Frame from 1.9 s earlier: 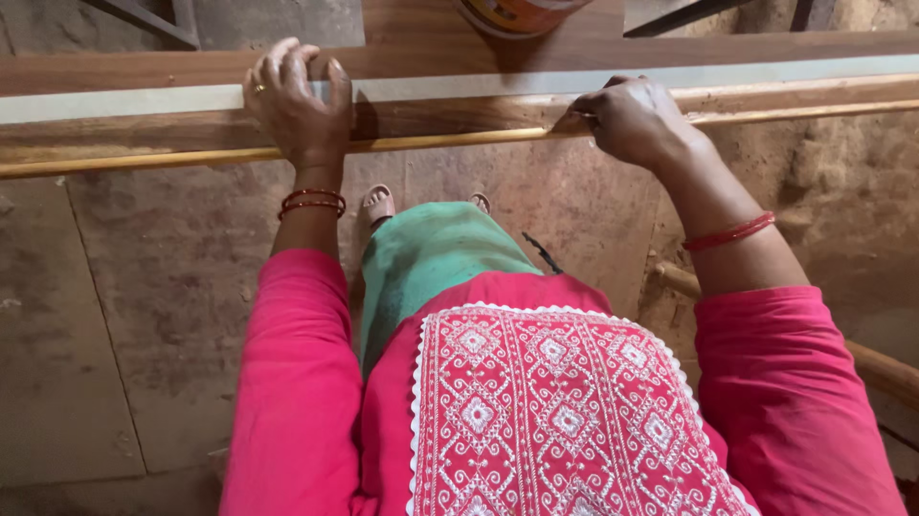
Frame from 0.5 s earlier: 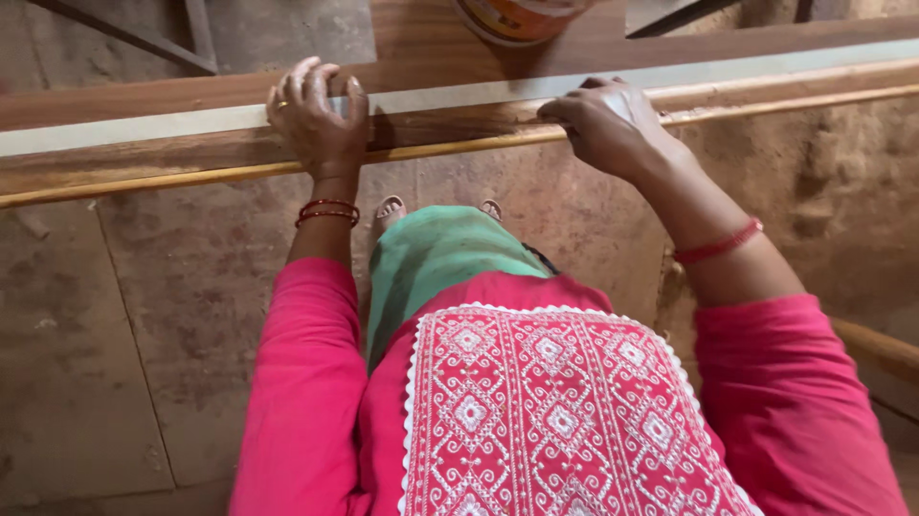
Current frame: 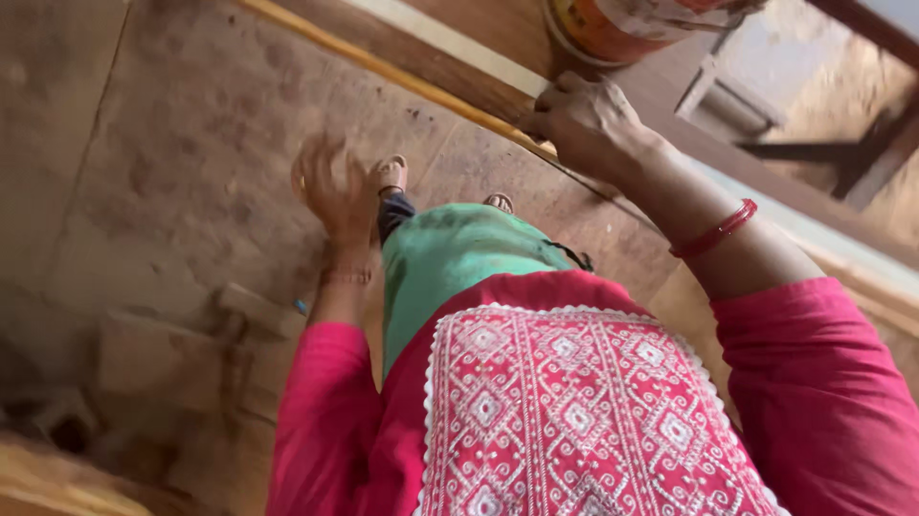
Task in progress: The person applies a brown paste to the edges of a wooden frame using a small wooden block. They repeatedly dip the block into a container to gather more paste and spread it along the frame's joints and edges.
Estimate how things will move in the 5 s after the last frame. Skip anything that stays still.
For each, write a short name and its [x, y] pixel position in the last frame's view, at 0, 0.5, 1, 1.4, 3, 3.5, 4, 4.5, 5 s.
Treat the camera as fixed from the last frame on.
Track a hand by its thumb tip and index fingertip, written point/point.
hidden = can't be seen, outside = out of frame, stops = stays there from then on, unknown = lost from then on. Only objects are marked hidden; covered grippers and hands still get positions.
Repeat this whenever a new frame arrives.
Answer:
small flat wooden block: [533, 125] [551, 112] [652, 159] [715, 200] hidden [786, 238] [896, 271] [675, 161] [560, 133]
left hand: [356, 156]/[342, 144] [419, 346]/[411, 345] [500, 435]/[492, 436] [563, 430]/[552, 427] [597, 446]/[586, 444] [599, 427]/[589, 424] [583, 411]/[574, 407] [467, 392]/[460, 390] [389, 348]/[384, 344]
right hand: [555, 134]/[525, 128] [583, 105]/[536, 121] [677, 146]/[656, 152] [760, 184]/[708, 202] unknown

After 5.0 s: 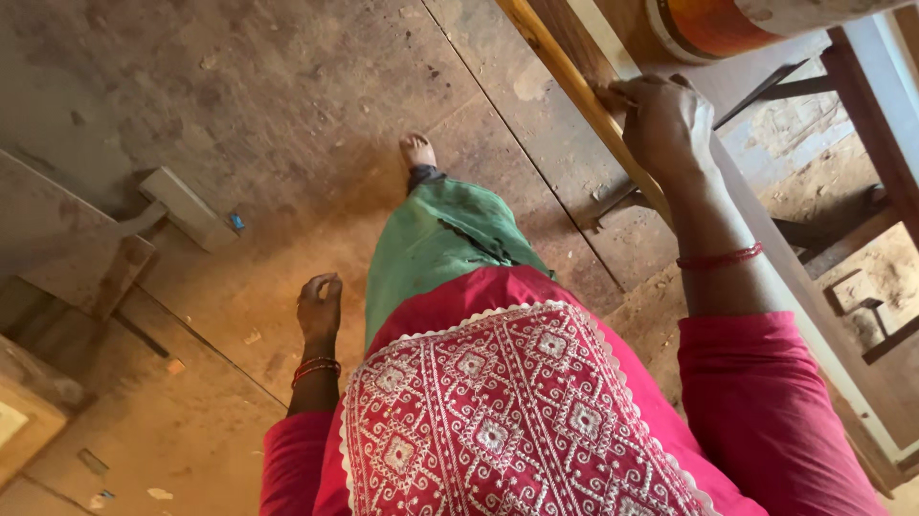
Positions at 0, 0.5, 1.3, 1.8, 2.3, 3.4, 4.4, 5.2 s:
small flat wooden block: [616, 97] [631, 70] [572, 43] [572, 19] [550, 18] [622, 97] [724, 259] [729, 274]
left hand: [337, 279]/[331, 275] [289, 165]/[283, 160] outside outside outside outside outside outside
right hand: [629, 102]/[613, 91] [640, 81]/[622, 65] [582, 66]/[567, 26] [579, 35]/[572, 6] [560, 38]/[554, 20] [620, 106]/[621, 92] [719, 250]/[719, 271] [727, 284]/[735, 270]

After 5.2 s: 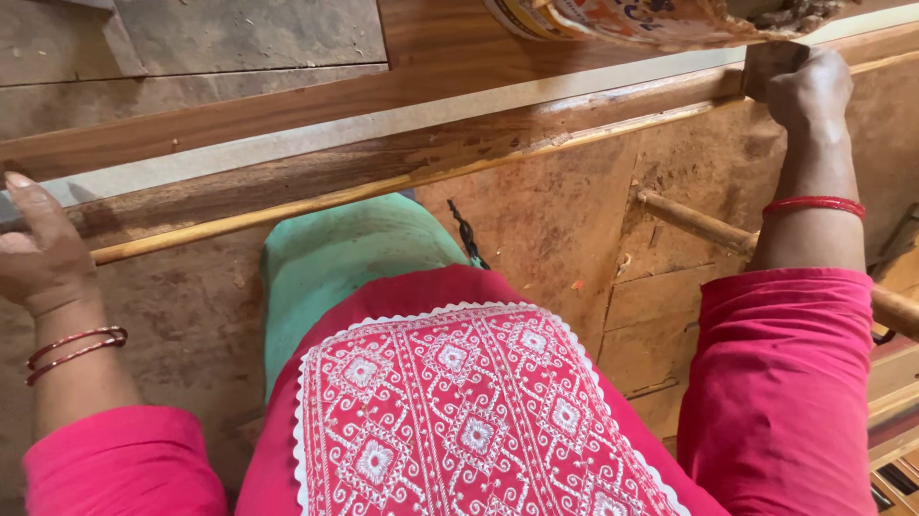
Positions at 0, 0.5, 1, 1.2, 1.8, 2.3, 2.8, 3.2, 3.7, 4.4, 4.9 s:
small flat wooden block: [771, 69] [731, 76] [646, 91] [598, 106] [458, 148] [435, 156] [388, 161] [396, 174] [343, 204] [328, 195] [350, 154]
left hand: [26, 192]/[45, 189] [41, 200]/[8, 170] [54, 181]/[34, 164] [66, 184]/[46, 168] [76, 192]/[46, 163] [83, 188]/[52, 160] [89, 187]/[53, 163] [89, 188]/[56, 163] [93, 184]/[59, 160] [119, 271]/[80, 263] [350, 365]/[334, 368]
right hand: [777, 82]/[773, 58] [713, 86]/[724, 66] [636, 92]/[640, 92] [578, 103]/[601, 114] [419, 118]/[462, 157] [450, 172]/[442, 146] [395, 169]/[376, 153] [401, 183]/[386, 167] [362, 215]/[336, 200] [352, 188]/[318, 200] [370, 145]/[346, 162]

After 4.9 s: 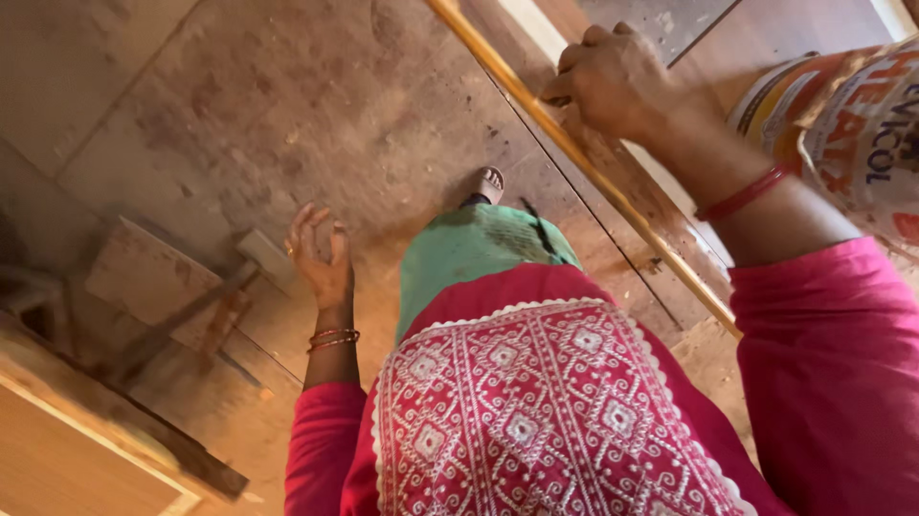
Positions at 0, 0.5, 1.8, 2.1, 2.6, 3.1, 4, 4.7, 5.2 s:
small flat wooden block: [557, 95] [626, 158] [761, 322] [808, 369] [899, 403] [835, 331] [677, 312] [607, 349] [574, 302]
left hand: [340, 227]/[329, 215] [389, 359]/[378, 353] [550, 473]/[539, 468] [577, 489]/[566, 483] [587, 462]/[577, 457] [602, 419]/[589, 408] [433, 235]/[426, 218] [643, 136]/[660, 127] [729, 229]/[755, 223]
right hand: [575, 104]/[547, 97] [659, 160]/[613, 159] [800, 322]/[775, 313] [848, 366]/[797, 367] [906, 407]/[881, 394] [855, 330]/[838, 317] [691, 329]/[685, 322] [604, 359]/[614, 349] [570, 306]/[572, 297]

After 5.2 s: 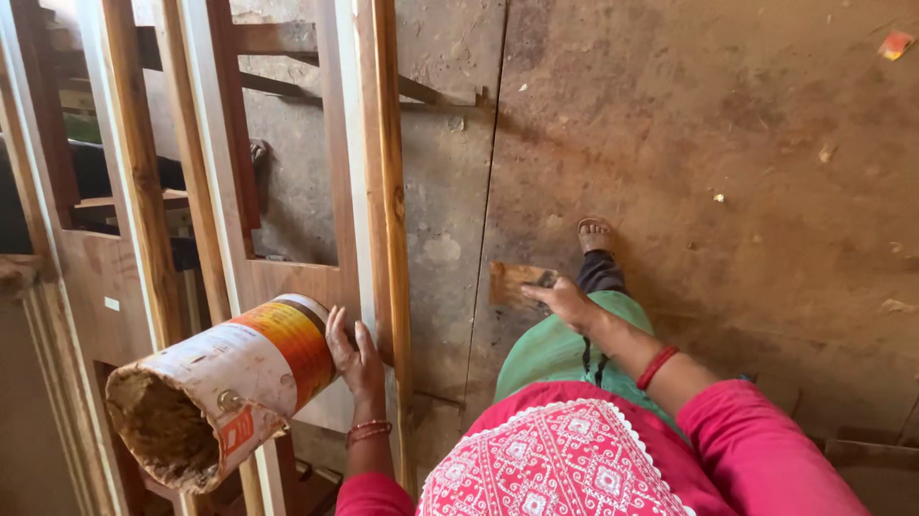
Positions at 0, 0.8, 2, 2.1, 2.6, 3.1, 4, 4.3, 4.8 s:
small flat wooden block: [520, 284] [432, 200] [425, 65] [427, 85] [434, 185] [422, 217] [434, 206] [420, 204] [434, 194]
left hand: [357, 325]/[342, 310] [336, 241]/[327, 229] [339, 242]/[337, 232] [339, 242]/[336, 232] [340, 239]/[337, 232] stops
right hand: [524, 289]/[518, 287] [437, 209]/[426, 189] [429, 78]/[421, 52] [431, 97]/[420, 70] [444, 197]/[430, 175] [436, 231]/[416, 207] [437, 221]/[423, 204] [426, 219]/[409, 203] [438, 210]/[421, 195]

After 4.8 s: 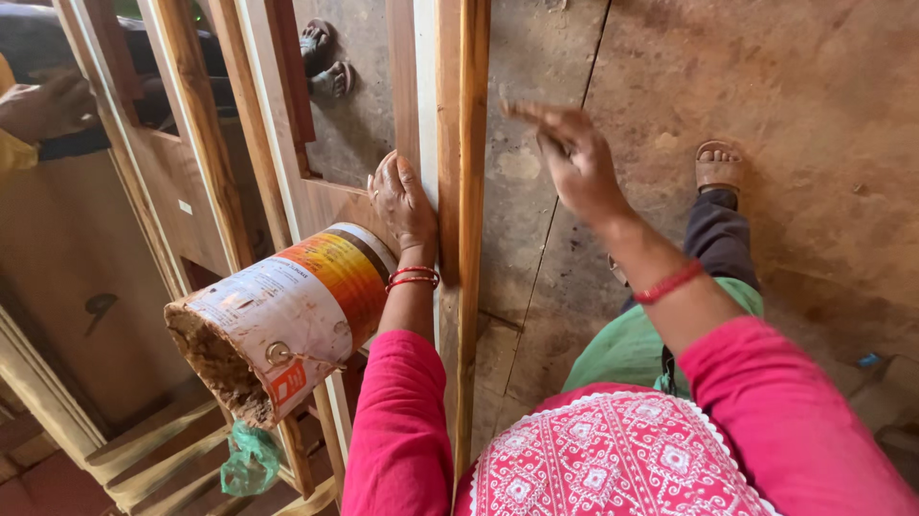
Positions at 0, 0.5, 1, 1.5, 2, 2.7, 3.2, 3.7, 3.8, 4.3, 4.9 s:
small flat wooden block: [531, 119] [522, 82] [515, 214] [528, 305] [499, 350] [501, 365] [499, 379] [491, 383] [490, 402] [491, 402] [493, 385]
left hand: [402, 162]/[400, 152] [404, 165]/[401, 152] [430, 280]/[428, 237] [405, 389]/[398, 367] [414, 356]/[403, 333] [409, 356]/[402, 332] [409, 353]/[402, 330] [406, 351]/[401, 324] [406, 352]/[401, 324] [405, 353]/[400, 324] [398, 357]/[398, 326]
right hand: [534, 142]/[514, 120] [533, 103]/[516, 84] [527, 221]/[502, 208] [531, 314]/[521, 298] [507, 360]/[486, 343] [511, 372]/[496, 358] [501, 383]/[490, 367] [491, 386]/[475, 382] [492, 402]/[477, 400] [494, 399]/[481, 386] [496, 389]/[480, 383]

